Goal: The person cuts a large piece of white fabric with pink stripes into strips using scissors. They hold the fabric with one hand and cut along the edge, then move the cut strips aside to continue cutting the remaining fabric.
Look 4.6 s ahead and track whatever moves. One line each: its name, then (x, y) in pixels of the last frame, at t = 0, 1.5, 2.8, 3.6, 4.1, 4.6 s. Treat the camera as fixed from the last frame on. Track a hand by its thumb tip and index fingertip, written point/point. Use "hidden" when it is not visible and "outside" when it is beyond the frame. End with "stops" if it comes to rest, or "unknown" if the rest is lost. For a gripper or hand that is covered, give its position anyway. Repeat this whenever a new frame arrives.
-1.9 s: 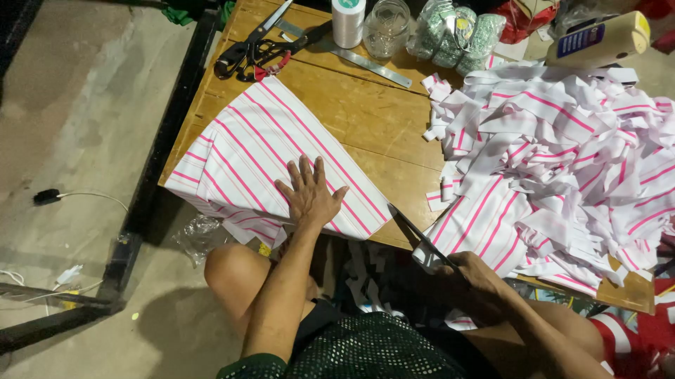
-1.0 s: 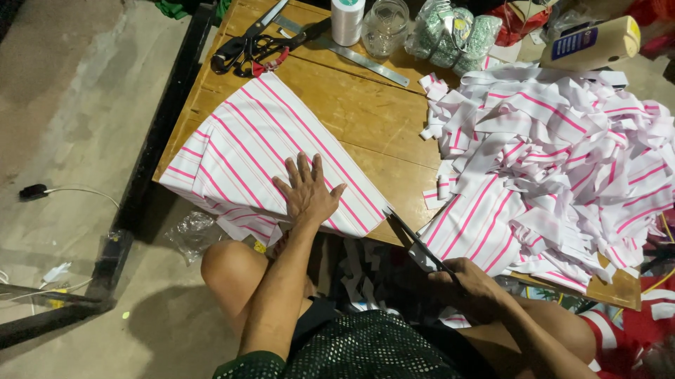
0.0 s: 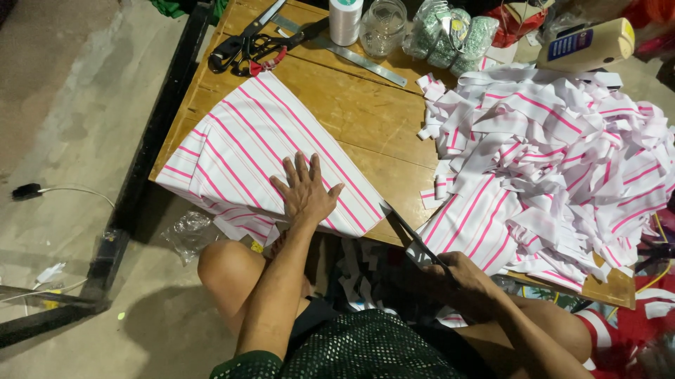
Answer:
large black tailor's scissors: (419, 242) (410, 229) (401, 218) (398, 221) (395, 218) (390, 212)
right hand: (424, 272)/(433, 280) (412, 255)/(425, 262) (396, 239)/(413, 247) (398, 246)/(412, 255) (395, 239)/(406, 250) (385, 231)/(398, 242)

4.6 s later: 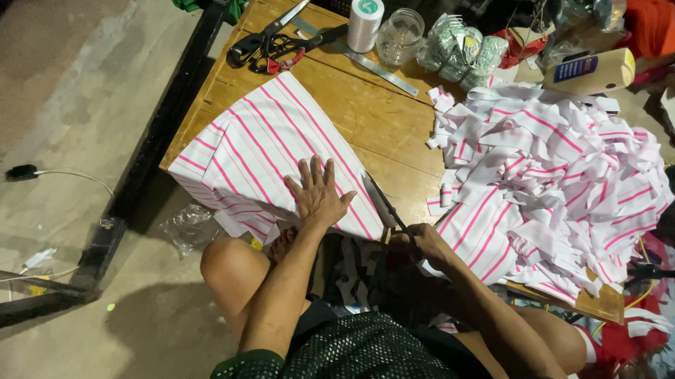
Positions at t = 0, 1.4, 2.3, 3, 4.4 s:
large black tailor's scissors: (397, 217) (386, 206) (380, 198) (383, 197) (372, 182)
right hand: (391, 235)/(402, 246) (385, 225)/(394, 236) (382, 217)/(393, 227) (380, 214)/(393, 224) (369, 198)/(381, 209)

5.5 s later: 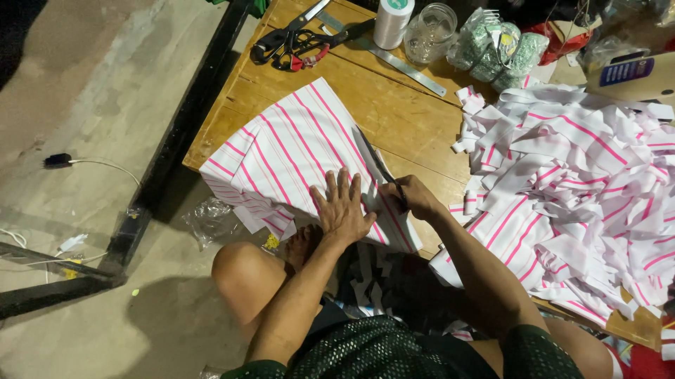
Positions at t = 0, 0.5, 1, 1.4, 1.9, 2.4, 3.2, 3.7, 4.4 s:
large black tailor's scissors: (385, 173) (383, 166) (377, 157) (372, 147) (367, 139) (361, 131) (355, 123) (351, 114) (423, 143)
right hand: (378, 190)/(390, 200) (376, 181)/(388, 191) (375, 170)/(383, 180) (367, 159)/(377, 168) (359, 151)/(369, 161) (356, 146)/(366, 156) (352, 136)/(361, 145) (343, 124)/(354, 135) (412, 154)/(417, 166)

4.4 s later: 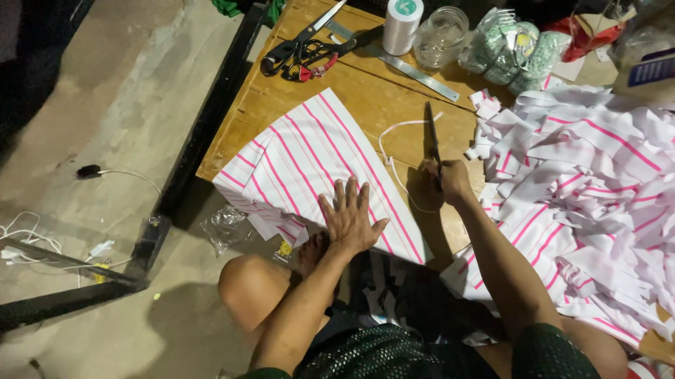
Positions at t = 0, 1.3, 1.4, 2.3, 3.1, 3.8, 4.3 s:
large black tailor's scissors: (435, 149) (454, 184) (454, 184) (454, 184) (454, 184) (459, 185) (462, 244)
left hand: (386, 221)/(366, 184) (354, 215)/(367, 177) (353, 214)/(367, 176) (383, 216)/(384, 173) (335, 172)/(301, 133) (361, 200)/(335, 153) (368, 219)/(338, 170)
right hand: (424, 160)/(429, 173) (411, 175)/(404, 159) (397, 170)/(384, 150) (413, 237)/(408, 211) (404, 251)/(406, 223) (454, 208)/(462, 201) (464, 268)/(475, 275)

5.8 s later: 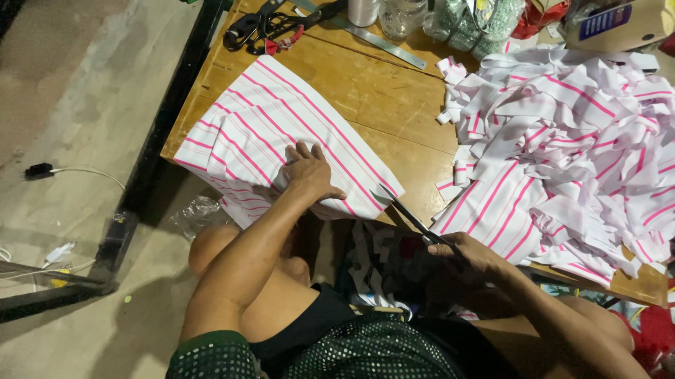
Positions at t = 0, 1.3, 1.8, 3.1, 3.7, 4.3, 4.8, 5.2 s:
large black tailor's scissors: (421, 227) (414, 225) (409, 219) (395, 207) (388, 204) (384, 198) (377, 191) (371, 182)
large white fabric with pink stripes: (281, 148) (282, 150) (286, 150) (290, 152) (294, 154) stops
left hand: (344, 198)/(313, 146) (346, 203)/(319, 150) (348, 205)/(322, 152) (350, 209)/(324, 155) (351, 213)/(328, 158) (350, 219)/(342, 165) stops
right hand: (429, 249)/(440, 259) (420, 248)/(431, 256) (409, 252)/(421, 258) (392, 231)/(404, 243) (388, 226)/(400, 238) (384, 221)/(399, 229) (377, 214)/(393, 223) (371, 202)/(385, 212)

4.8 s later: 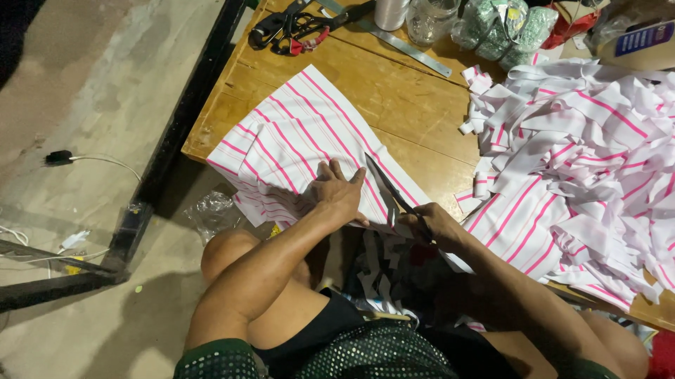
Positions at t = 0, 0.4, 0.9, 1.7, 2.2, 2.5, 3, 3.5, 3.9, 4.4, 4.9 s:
large black tailor's scissors: (400, 199) (393, 189) (387, 180) (394, 194) (391, 191) (389, 190) (383, 183) (377, 175) (372, 172) (366, 164) (360, 158)
large white fabric with pink stripes: (314, 159) (314, 159) (316, 159) (322, 169) stops
left hand: (368, 227)/(362, 170) (367, 227)/(362, 170) (368, 224)/(365, 173) (323, 171)/(304, 119) (324, 172)/(300, 120) (323, 171)/(300, 121) (331, 163)/(307, 120) stops
right hand: (397, 221)/(412, 232) (391, 209)/(405, 220) (388, 199)/(401, 209) (395, 214)/(410, 224) (389, 213)/(402, 221) (391, 210)/(403, 218) (384, 202)/(399, 212) (378, 195)/(392, 204) (372, 192)/(386, 202) (365, 182)/(380, 192) (362, 174)/(372, 183)

